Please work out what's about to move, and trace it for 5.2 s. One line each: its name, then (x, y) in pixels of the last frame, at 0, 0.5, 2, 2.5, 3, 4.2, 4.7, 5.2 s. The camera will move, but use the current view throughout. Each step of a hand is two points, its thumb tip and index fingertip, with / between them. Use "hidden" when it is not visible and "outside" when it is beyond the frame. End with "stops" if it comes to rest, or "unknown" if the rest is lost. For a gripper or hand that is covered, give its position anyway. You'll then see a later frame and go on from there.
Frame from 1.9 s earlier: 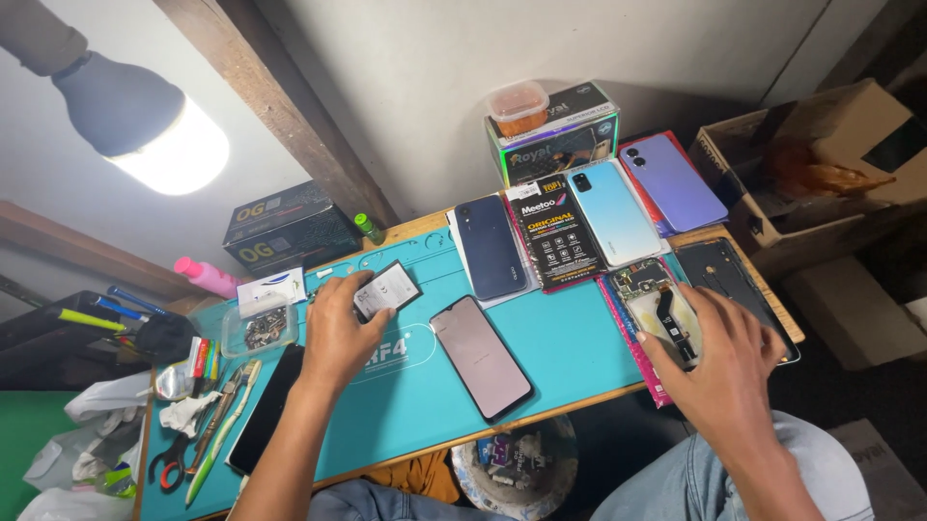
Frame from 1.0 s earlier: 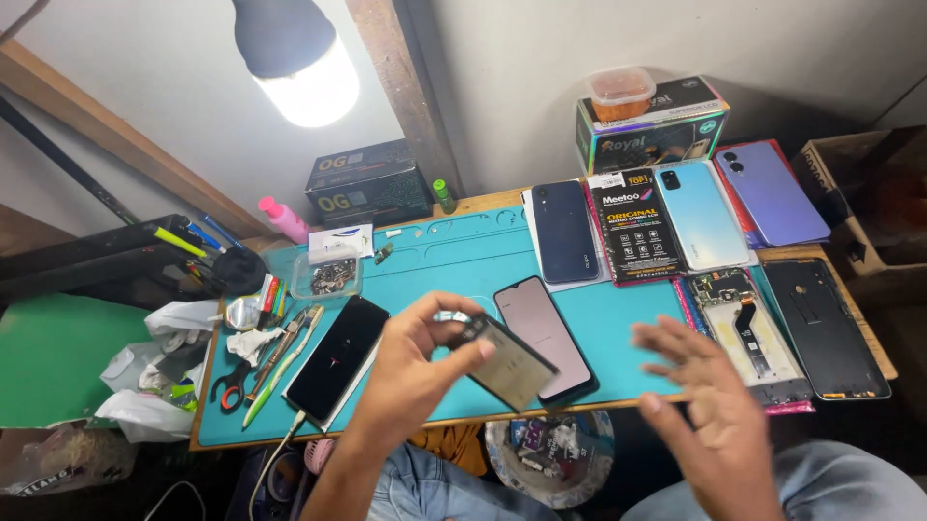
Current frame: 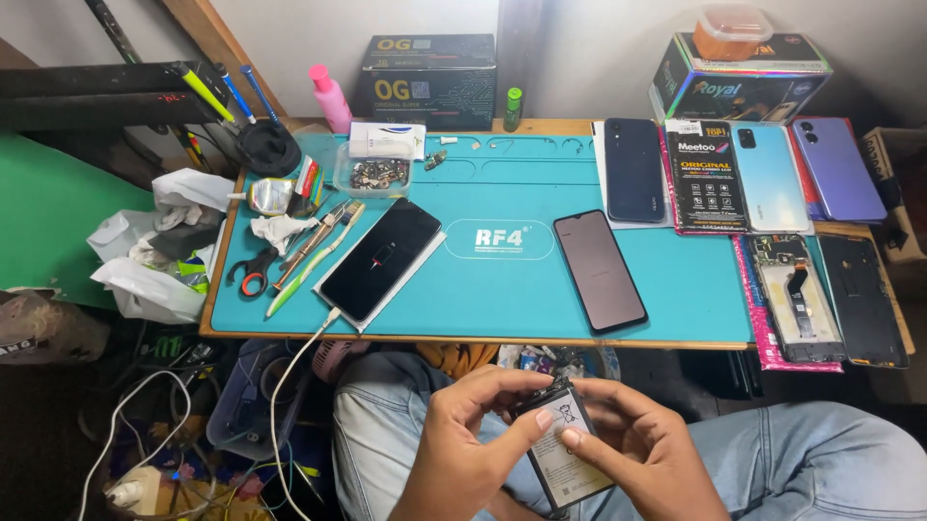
Infinix phone battery: (565, 449) (546, 465) (551, 475) (549, 468) (539, 455) (549, 465) (551, 466) (556, 455)
left hand: (547, 411)/(554, 380) (529, 404)/(533, 414) (522, 420)/(532, 422) (532, 426)/(535, 426) (529, 409)/(536, 421) (518, 408)/(514, 419) (516, 415)/(522, 424) (532, 426)/(538, 421)
right hand: (566, 432)/(563, 384) (550, 447)/(542, 401) (548, 438)/(536, 404) (551, 416)/(546, 419) (545, 415)/(537, 412) (533, 424)/(524, 398) (538, 425)/(532, 400) (551, 416)/(553, 418)

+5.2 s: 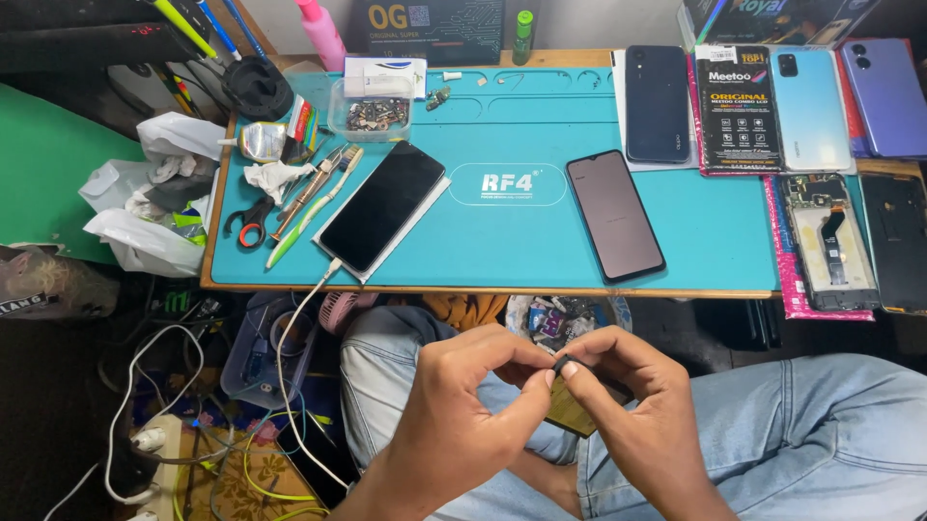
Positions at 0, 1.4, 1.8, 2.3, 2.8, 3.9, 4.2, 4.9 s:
Infinix phone battery: (571, 404) (560, 387) (559, 377) (552, 373) (553, 377) (549, 380) (555, 382) (542, 355)
black phone without back cover: (830, 242) (830, 242) (830, 242) (830, 242) (830, 242) (830, 242) (830, 242) (837, 221)
left hand: (546, 374)/(553, 369) (542, 353)/(545, 353) (515, 353)/(536, 340) (518, 364)/(523, 346) (535, 365)/(546, 347) (531, 348)/(531, 343) (537, 350)/(533, 335) (536, 353)/(527, 342)
right hand: (565, 365)/(568, 368) (565, 344)/(554, 349) (578, 324)/(570, 328) (569, 332)/(560, 335) (564, 334)/(552, 340) (560, 345)/(551, 344) (556, 338)/(558, 339) (792, 252)/(865, 210)

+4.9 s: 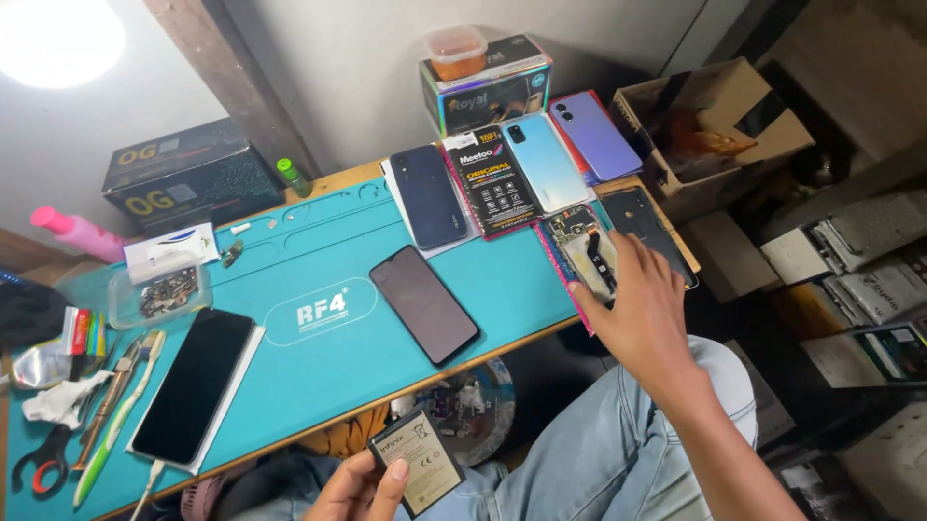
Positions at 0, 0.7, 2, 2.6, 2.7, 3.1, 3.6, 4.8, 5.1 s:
Infinix phone battery: (416, 460) (408, 474) outside outside outside outside outside outside outside
black phone without back cover: (587, 253) (586, 256) (349, 492) (343, 513) (341, 516) outside outside outside outside
left hand: (407, 463)/(400, 452) (400, 483)/(388, 466) outside/(320, 513) outside/(316, 517) outside outside outside outside outside
right hand: (572, 285)/(608, 234) (570, 281)/(610, 238) (384, 484)/(380, 416) (366, 505)/(364, 435) (362, 504)/(361, 437) (356, 504)/(359, 443) (373, 478)/(360, 471) (353, 504)/(340, 480) (353, 506)/(342, 473)

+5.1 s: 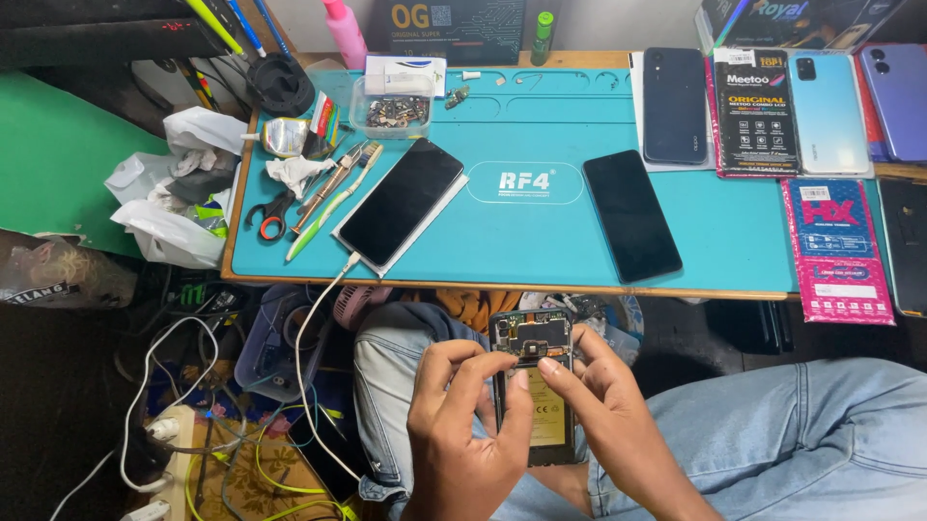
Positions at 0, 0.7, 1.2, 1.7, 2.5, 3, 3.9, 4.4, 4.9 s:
Infinix phone battery: (540, 410) (530, 401) (531, 411) (532, 414) (538, 419) (539, 417) (543, 401) (494, 343) hidden
black phone without back cover: (533, 388) (533, 382) (529, 388) (532, 388) (537, 395) (539, 393) (543, 380) (491, 332) (500, 323)
left hand: (515, 372)/(511, 362) (487, 368)/(502, 361) (505, 367)/(507, 361) (505, 373)/(500, 362) (505, 378)/(500, 346) (508, 375)/(502, 341) (517, 383)/(500, 330) (482, 370)/(480, 351) (486, 413)/(475, 382)
right hand: (540, 356)/(523, 327) (534, 360)/(530, 335) (526, 363)/(518, 322) (522, 363)/(518, 332) (525, 362)/(522, 336) (526, 359)/(526, 343) (541, 345)/(535, 323) (514, 378)/(533, 298) (516, 337)/(524, 289)

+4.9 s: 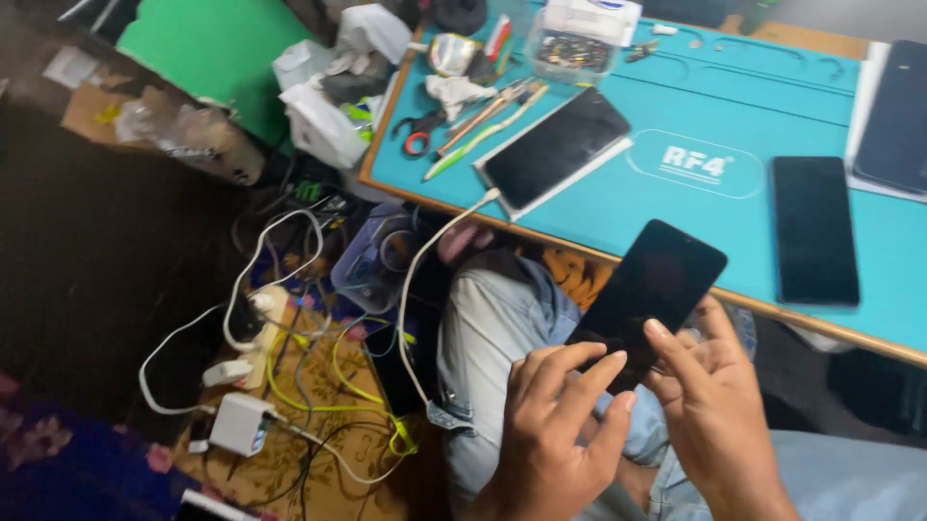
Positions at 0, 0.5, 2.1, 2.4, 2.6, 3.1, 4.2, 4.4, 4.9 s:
black phone without back cover: (646, 305) (560, 314) (581, 319) (596, 319) (600, 313) (653, 291) (688, 248) stops
blue charging cable: hidden (356, 352) outside outside outside (494, 388) (574, 316) stops
left hand: (622, 391)/(617, 357) (275, 428)/(296, 416) outside outside outside (534, 400)/(510, 354) (606, 316)/(604, 302) stops
right hand: (651, 324)/(666, 278) (562, 327)/(573, 281) (581, 328)/(598, 284) (596, 328)/(613, 280) (602, 326)/(613, 275) (662, 301)/(698, 262) (695, 259)/(715, 229) (693, 258)/(714, 228) (692, 256)/(723, 215)

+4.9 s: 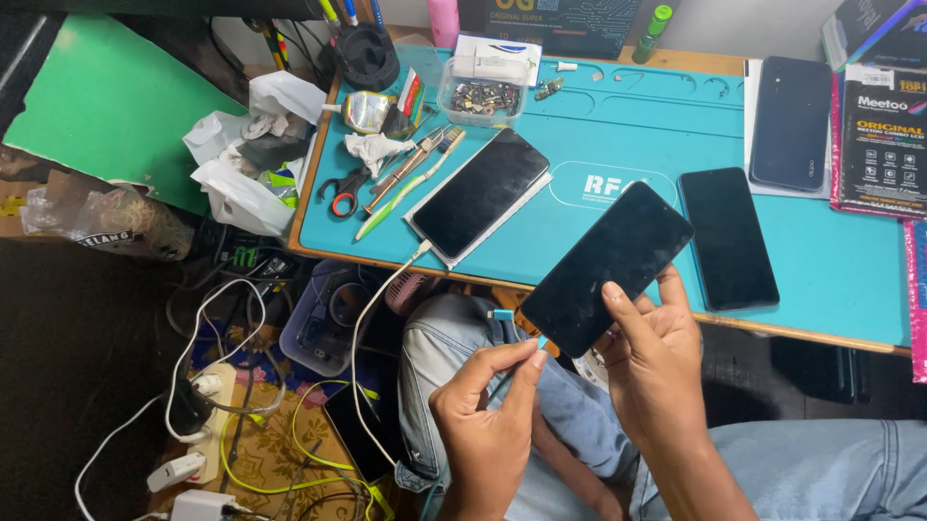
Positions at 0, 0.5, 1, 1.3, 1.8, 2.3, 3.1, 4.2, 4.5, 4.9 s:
black phone without back cover: (607, 269) (606, 255) (593, 247) (588, 246) (567, 251) (568, 245) (584, 232) (593, 236) (586, 241) (585, 234)
pink and blue HX packet: (918, 300) (918, 300) (918, 300) (918, 300) (922, 277) outside (600, 216) (601, 238) (576, 250) (575, 247)
blue charging cable: (510, 368) (536, 325) (536, 325) (536, 325) (536, 325) (536, 325) (536, 325) (536, 325) (536, 325) (534, 314)
left hand: (541, 357)/(539, 344) (515, 333)/(496, 299) (602, 299)/(560, 208) (611, 294)/(562, 208) (601, 286)/(542, 204) (597, 291)/(541, 208) (594, 281)/(550, 201) (599, 265)/(556, 201) (518, 275)/(520, 253) (547, 311)/(524, 260)
right hand: (610, 286)/(635, 238) (629, 265)/(652, 243) (619, 271)/(620, 268) (702, 280)/(719, 230) (926, 302)/outside outside (583, 311)/(612, 246) (587, 316)/(640, 229) (590, 273)/(630, 191) (583, 255)/(633, 173)

